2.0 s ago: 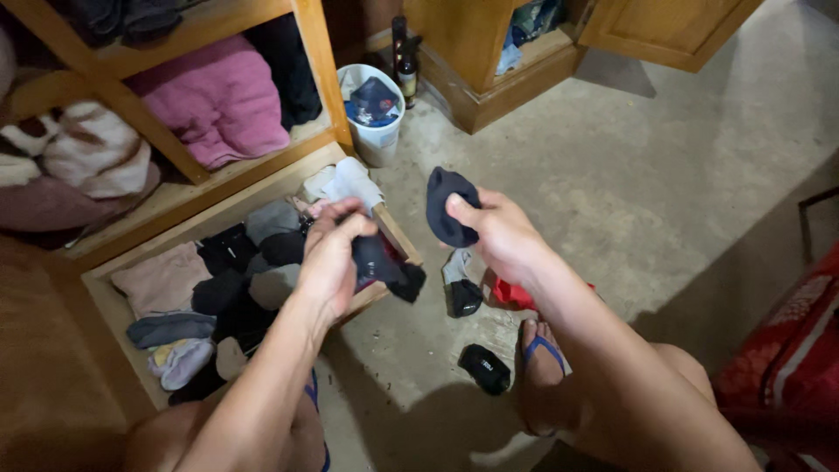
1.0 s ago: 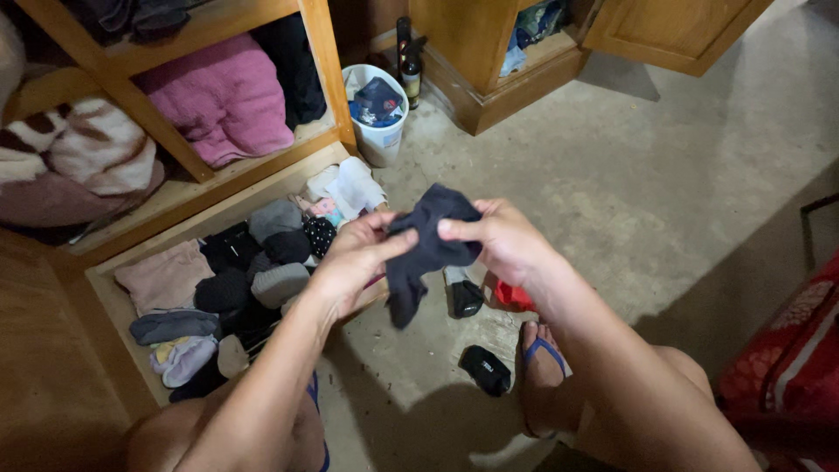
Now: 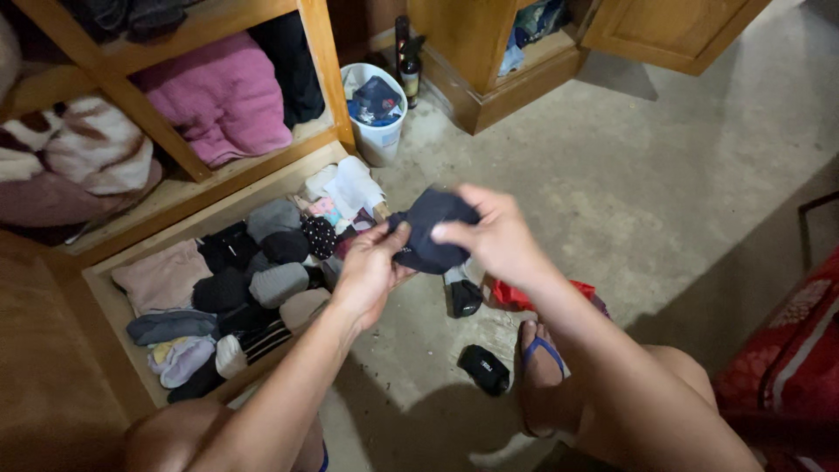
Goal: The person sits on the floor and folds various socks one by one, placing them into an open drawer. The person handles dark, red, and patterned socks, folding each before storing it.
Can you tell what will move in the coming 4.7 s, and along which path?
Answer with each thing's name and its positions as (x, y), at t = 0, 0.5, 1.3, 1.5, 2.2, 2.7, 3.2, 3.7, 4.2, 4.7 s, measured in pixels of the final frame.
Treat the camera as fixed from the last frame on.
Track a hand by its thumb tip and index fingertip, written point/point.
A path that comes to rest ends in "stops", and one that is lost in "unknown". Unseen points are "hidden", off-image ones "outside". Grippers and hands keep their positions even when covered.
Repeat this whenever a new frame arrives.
dark gray pair of socks: (430, 229) (419, 242) (418, 221) (423, 207) (428, 242) (428, 241) (395, 220) (412, 222) (423, 230) (423, 235)
left hand: (404, 227)/(418, 224) (411, 223)/(420, 219) (439, 254)/(429, 226) (434, 239)/(434, 221) (423, 233)/(420, 237) (411, 225)/(416, 234) (361, 199)/(392, 201) (379, 220)/(399, 221) (403, 221)/(426, 224) (380, 213)/(416, 221)
right hand: (438, 232)/(434, 209) (421, 251)/(422, 202) (439, 222)/(439, 226) (437, 223)/(440, 225) (445, 208)/(445, 217) (450, 211)/(455, 202) (458, 247)/(444, 219) (470, 193)/(469, 193) (446, 244)/(447, 239) (433, 245)/(438, 213)

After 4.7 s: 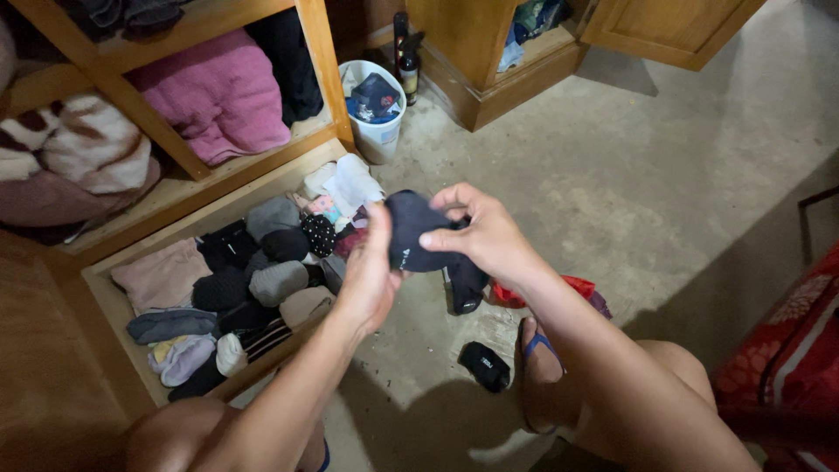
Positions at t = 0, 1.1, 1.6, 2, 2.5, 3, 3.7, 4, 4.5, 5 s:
dark gray pair of socks: (417, 231) (394, 227) (430, 256) (422, 235) (440, 241) (416, 231) (430, 249) (417, 228) (414, 233) (401, 221)
left hand: (373, 210)/(410, 217) (387, 212)/(393, 211) (408, 219)/(396, 201) (404, 216)/(382, 191) (436, 258)/(426, 210) (413, 238)/(400, 216) (416, 248)/(431, 244) (391, 232)/(411, 215) (387, 233)/(403, 231) (383, 230)/(398, 229)
right hand: (427, 241)/(432, 208) (418, 266)/(415, 241) (426, 221)/(432, 230) (439, 208)/(445, 194) (455, 197)/(443, 199) (421, 254)/(421, 193) (454, 210)/(450, 218) (449, 217)/(438, 218) (438, 212)/(429, 209) (416, 248)/(417, 221)

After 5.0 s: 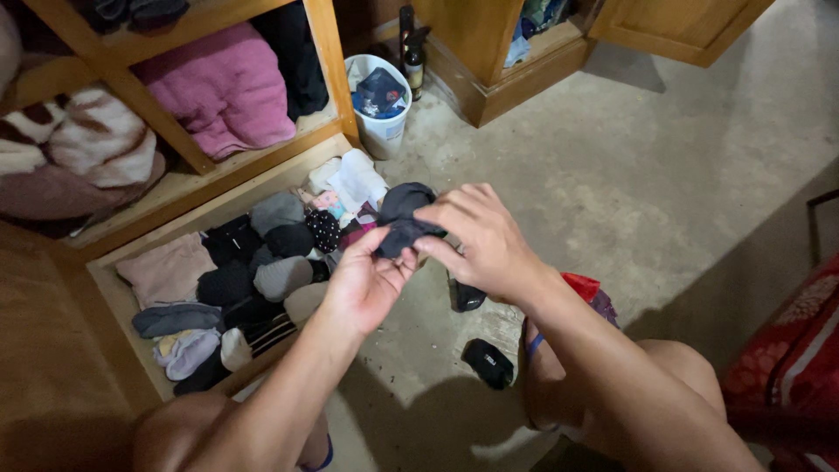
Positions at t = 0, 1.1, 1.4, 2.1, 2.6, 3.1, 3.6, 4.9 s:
dark gray pair of socks: (405, 218) (393, 229) (429, 238) (405, 247) (424, 213) (427, 223) (412, 238) (407, 203)
left hand: (386, 227)/(401, 225) (351, 211)/(367, 211) (405, 225)/(417, 233) (376, 206)/(386, 214) (398, 217)/(393, 200) (392, 211)/(386, 213) (378, 211)/(383, 211) (432, 229)/(397, 182)
right hand: (421, 246)/(422, 218) (431, 220)/(428, 220) (459, 199)/(451, 203) (418, 217)/(403, 208) (447, 194)/(442, 181) (448, 199)/(442, 187) (436, 203)/(422, 205) (425, 209)/(427, 194)

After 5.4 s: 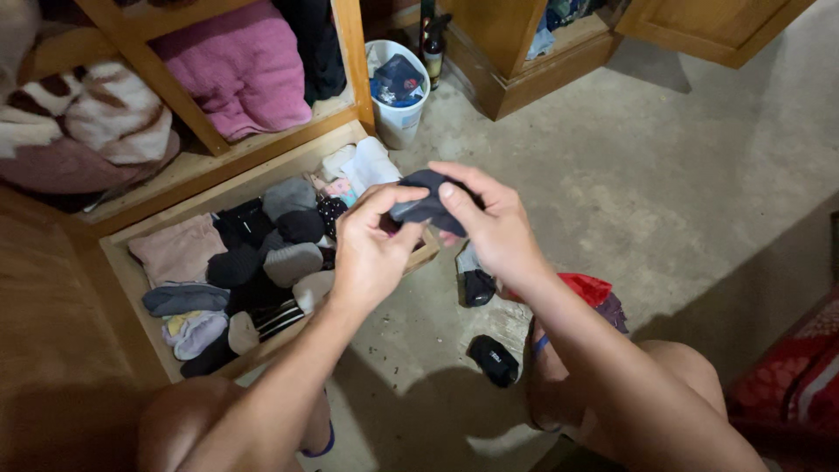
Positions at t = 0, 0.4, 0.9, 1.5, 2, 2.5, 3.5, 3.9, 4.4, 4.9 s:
dark gray pair of socks: (427, 201) (437, 203) (453, 195) (454, 197) (415, 198) (460, 220) (421, 243) (424, 217) (415, 236) (421, 258)
left hand: (420, 220)/(419, 194) (429, 220)/(429, 196) (429, 210)/(423, 206) (451, 230)/(448, 230) (401, 198)/(394, 221) (461, 224)/(433, 207) (378, 226)/(428, 237) (431, 220)/(430, 221) (387, 226)/(431, 237) (388, 226)/(419, 234)
right hand: (444, 190)/(432, 169) (430, 229)/(432, 185) (454, 202)/(455, 181) (455, 202)/(466, 181) (441, 203)/(427, 186) (481, 180)/(466, 201) (440, 202)/(434, 236) (465, 178)/(447, 208) (421, 198)/(434, 237) (415, 205)/(422, 230)

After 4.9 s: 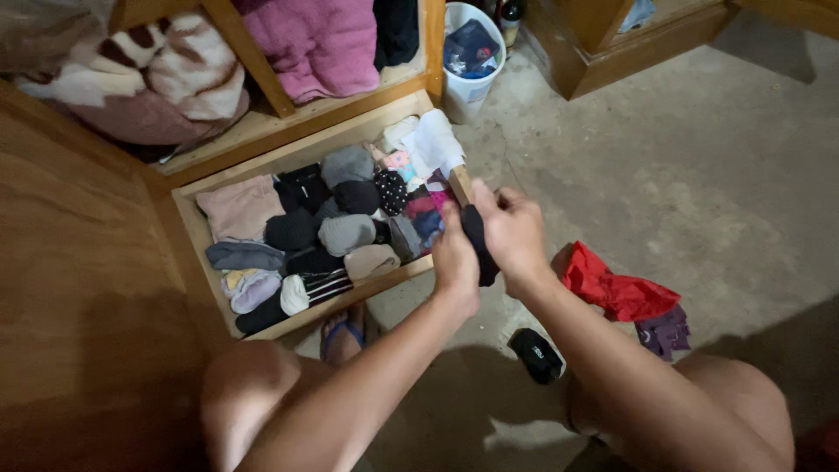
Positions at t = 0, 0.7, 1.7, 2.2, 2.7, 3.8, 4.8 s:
dark gray pair of socks: (477, 244) (378, 162) (368, 139) (379, 148) stops
black sock with white logo: (536, 355) (536, 355) (536, 355) (536, 355) (536, 355) (525, 343) (520, 240)
black ankle sock: (519, 276) (519, 276) (519, 276) (519, 276) (519, 276) (588, 232) (507, 277)
left hand: (445, 205)/(476, 217) (390, 166)/(365, 165) (383, 160)/(370, 136) (496, 255)/(497, 242) (514, 309)/(515, 305) (522, 342)/(521, 332) (521, 219)/(528, 202)
right hand: (479, 187)/(482, 214) (481, 211)/(497, 203) (509, 216)/(526, 216) (571, 192)/(585, 191) (670, 187)/(677, 195) (726, 175)/(738, 175) (526, 245)/(532, 243)

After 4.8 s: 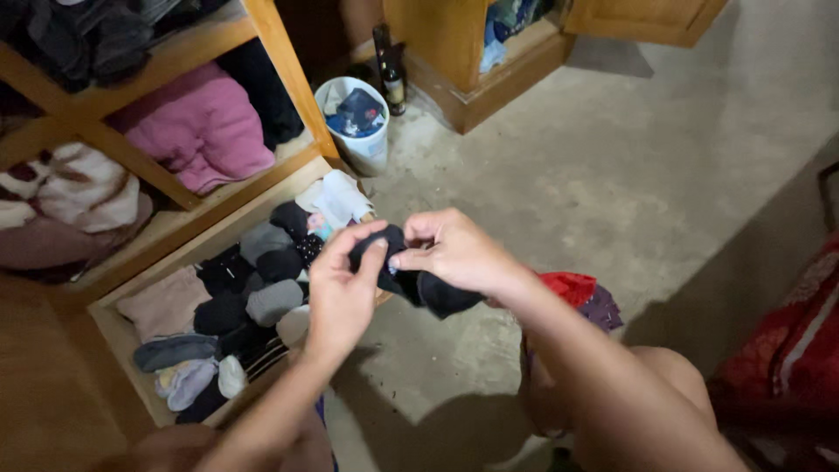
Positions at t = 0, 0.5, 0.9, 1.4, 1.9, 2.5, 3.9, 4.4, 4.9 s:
black sock with white logo: (388, 260) (370, 246) (354, 242) (387, 232) (389, 196) (382, 220) (371, 238) (364, 244) (379, 240)
black ankle sock: (448, 294) (466, 275) (457, 269) (469, 265) (468, 260) (465, 259) (460, 232) (443, 270) (457, 285)
left hand: (380, 241)/(383, 225) (339, 216)/(348, 219) (327, 201)/(347, 199) (386, 214)/(392, 210) (359, 205)/(364, 210) (355, 200)/(381, 213) (380, 226)/(360, 184) (383, 233)/(370, 196) (385, 238)/(375, 213)
right hand: (396, 262)/(403, 259) (411, 223)/(408, 231) (410, 214)/(408, 217) (431, 198)/(430, 204) (450, 188)/(444, 192) (428, 205)/(428, 201) (437, 184)/(432, 179) (398, 240)/(390, 201) (398, 237)/(397, 214)

